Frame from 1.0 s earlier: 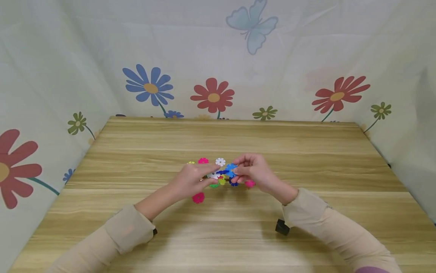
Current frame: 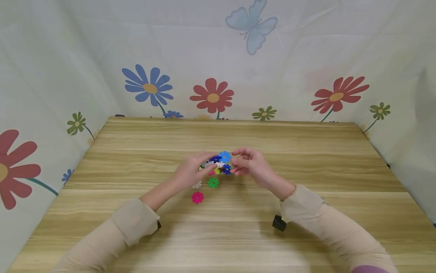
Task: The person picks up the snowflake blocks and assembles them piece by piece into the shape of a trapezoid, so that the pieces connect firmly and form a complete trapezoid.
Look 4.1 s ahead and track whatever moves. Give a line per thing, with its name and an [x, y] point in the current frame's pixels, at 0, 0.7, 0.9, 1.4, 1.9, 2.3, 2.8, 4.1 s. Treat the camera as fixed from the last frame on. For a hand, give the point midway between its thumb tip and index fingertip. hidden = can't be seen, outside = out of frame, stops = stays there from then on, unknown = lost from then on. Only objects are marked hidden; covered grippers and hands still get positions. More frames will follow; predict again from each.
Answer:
multicolored snowflake block assembly: [214, 165] [201, 153] [198, 152] [193, 151] [193, 150] [193, 151] [201, 154] [213, 180]
light blue snowflake block: [225, 157] [207, 140] [203, 139] [196, 138] [196, 139] [197, 139] [207, 142] [224, 169]
pink snowflake block: [212, 172] [212, 172] [212, 172] [212, 172] [210, 171] [215, 173] [226, 168] [235, 166]
left hand: [214, 160] [198, 145] [194, 144] [188, 142] [188, 143] [188, 144] [198, 148] [213, 171]
right hand: [227, 157] [216, 175] [214, 178] [208, 172] [207, 170] [213, 173] [224, 167] [232, 165]

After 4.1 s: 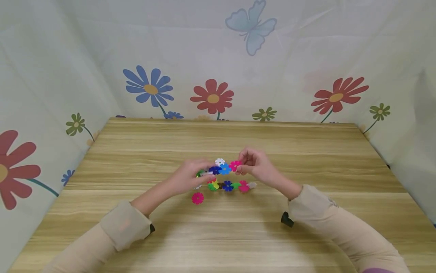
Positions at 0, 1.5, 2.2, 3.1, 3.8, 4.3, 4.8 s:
multicolored snowflake block assembly: [214, 180] [215, 191] [212, 191] [202, 190] [201, 190] [202, 189] [203, 184]
light blue snowflake block: [225, 169] [222, 178] [219, 180] [207, 181] [206, 180] [207, 179] [208, 175]
pink snowflake block: [236, 166] [231, 176] [228, 179] [217, 181] [216, 181] [217, 179] [217, 175]
white snowflake block: [220, 162] [220, 162] [220, 162] [220, 162] [221, 162] [229, 163] [233, 160]
left hand: [213, 171] [218, 177] [217, 181] [206, 182] [205, 182] [205, 181] [206, 177]
right hand: [233, 165] [228, 175] [226, 179] [217, 160] [216, 162] [226, 162] [229, 158]

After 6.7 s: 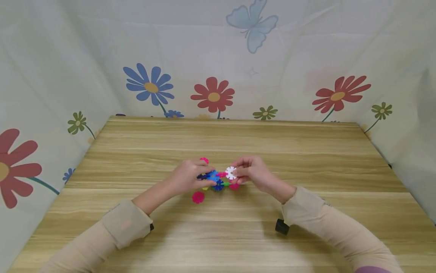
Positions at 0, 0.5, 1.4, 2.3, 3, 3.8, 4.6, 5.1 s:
multicolored snowflake block assembly: [209, 181] [211, 178] [212, 172] [184, 152] [177, 151] [179, 152] [199, 161] [205, 174]
light blue snowflake block: [213, 175] [215, 173] [213, 166] [184, 142] [177, 142] [177, 143] [199, 151] [207, 162]
pink snowflake block: [222, 174] [223, 171] [221, 161] [190, 137] [183, 137] [184, 138] [206, 147] [215, 159]
white snowflake block: [231, 173] [231, 170] [229, 159] [198, 133] [190, 134] [191, 134] [215, 144] [224, 157]
yellow snowflake block: hidden hidden hidden [197, 172] [196, 172] [203, 172] [233, 165] [239, 155]
left hand: [212, 178] [214, 173] [215, 164] [186, 141] [178, 141] [179, 142] [201, 151] [209, 162]
right hand: [228, 169] [229, 166] [228, 159] [212, 172] [194, 169] [201, 171] [231, 163] [235, 154]

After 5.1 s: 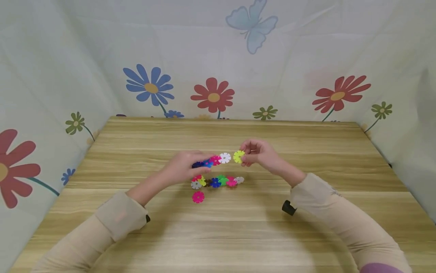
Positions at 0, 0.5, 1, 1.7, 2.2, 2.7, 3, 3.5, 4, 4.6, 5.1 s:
multicolored snowflake block assembly: [206, 175] [206, 179] [207, 182] [210, 182] [210, 183] [208, 182] [202, 176] [183, 165] [176, 166] stops
pink snowflake block: [215, 160] [216, 165] [217, 167] [217, 166] [216, 167] [214, 166] [209, 159] [187, 146] [180, 148] [179, 151] [182, 153]
white snowflake block: [225, 158] [226, 164] [227, 166] [226, 165] [224, 166] [223, 166] [217, 158] [195, 144] [188, 146] [188, 148] [190, 151]
yellow snowflake block: [239, 156] [237, 158] [236, 163] [234, 162] [233, 163] [232, 163] [227, 155] [204, 140] [195, 141] [196, 145] [198, 147]
left hand: [209, 163] [211, 167] [211, 168] [216, 167] [221, 167] [221, 167] [215, 159] [194, 146] [188, 147] [187, 150] [189, 152]
right hand: [236, 155] [233, 157] [233, 162] [232, 160] [230, 161] [230, 161] [232, 158] [227, 167] [217, 178] [198, 191] [194, 196]

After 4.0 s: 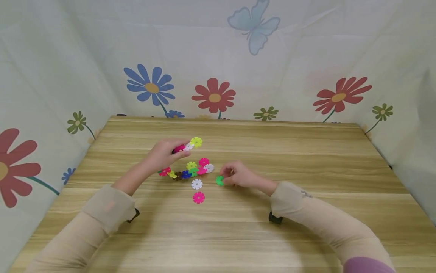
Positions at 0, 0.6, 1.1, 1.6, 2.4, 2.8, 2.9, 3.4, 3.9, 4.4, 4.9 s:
multicolored snowflake block assembly: [177, 167] [177, 168] [179, 169] [183, 172] [188, 172] [191, 173] [191, 173] [192, 174] stops
pink snowflake block: [181, 149] [180, 151] [183, 153] [186, 156] [194, 162] [196, 165] [196, 165] [197, 166] [198, 167] [198, 167] hidden
white snowflake block: [189, 146] [188, 149] [191, 151] [195, 155] [202, 161] [204, 163] [204, 163] [205, 165] stops
yellow snowflake block: [196, 142] [197, 145] [198, 147] [202, 151] [210, 158] [213, 160] stops
pink snowflake block: [198, 198] [198, 198] [198, 198] [212, 194] [228, 164] [228, 159] [227, 159] [225, 160] stops
left hand: [188, 148] [188, 150] [189, 153] [193, 156] [199, 162] [202, 164] [202, 164] [203, 165] [204, 166] [205, 167] [208, 165]
right hand: [217, 179] [198, 192] [194, 196] [206, 191] [223, 161] [223, 156] [222, 156] [220, 157] stops

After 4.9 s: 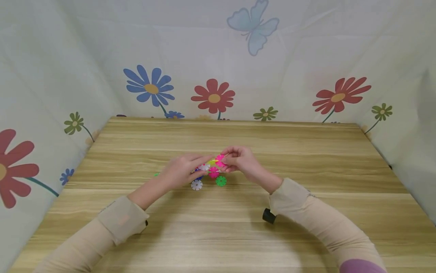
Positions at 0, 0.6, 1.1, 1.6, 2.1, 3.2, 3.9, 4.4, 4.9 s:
multicolored snowflake block assembly: [194, 174] [193, 174] [178, 164] [167, 158] [166, 159] [175, 163] [190, 170] [196, 177] [198, 178]
pink snowflake block: hidden hidden [179, 153] [164, 146] [163, 147] [173, 154] [191, 160] [198, 167] [200, 169]
white snowflake block: [205, 167] [203, 168] [186, 152] [172, 143] [171, 144] [182, 151] [199, 159] [206, 166] [209, 168]
yellow snowflake block: [212, 163] [211, 163] [194, 145] [178, 137] [177, 139] [188, 146] [207, 153] [214, 161] [217, 164]
pink snowflake block: [221, 161] [219, 160] [202, 142] [186, 133] [185, 135] [197, 142] [216, 151] [224, 158] [226, 162]
green snowflake block: [221, 181] [221, 181] [221, 181] [221, 181] [221, 181] [227, 180] [239, 179] [244, 169] [240, 162]
pink snowflake block: [203, 162] [203, 162] [203, 162] [203, 162] [202, 162] [220, 167] stops
left hand: [207, 165] [206, 165] [190, 149] [175, 141] [174, 142] [185, 149] [203, 158] [209, 164] [211, 167]
right hand: [217, 157] [217, 158] [217, 158] [202, 168] [197, 171] [220, 180] [233, 177] [240, 166] [237, 158]

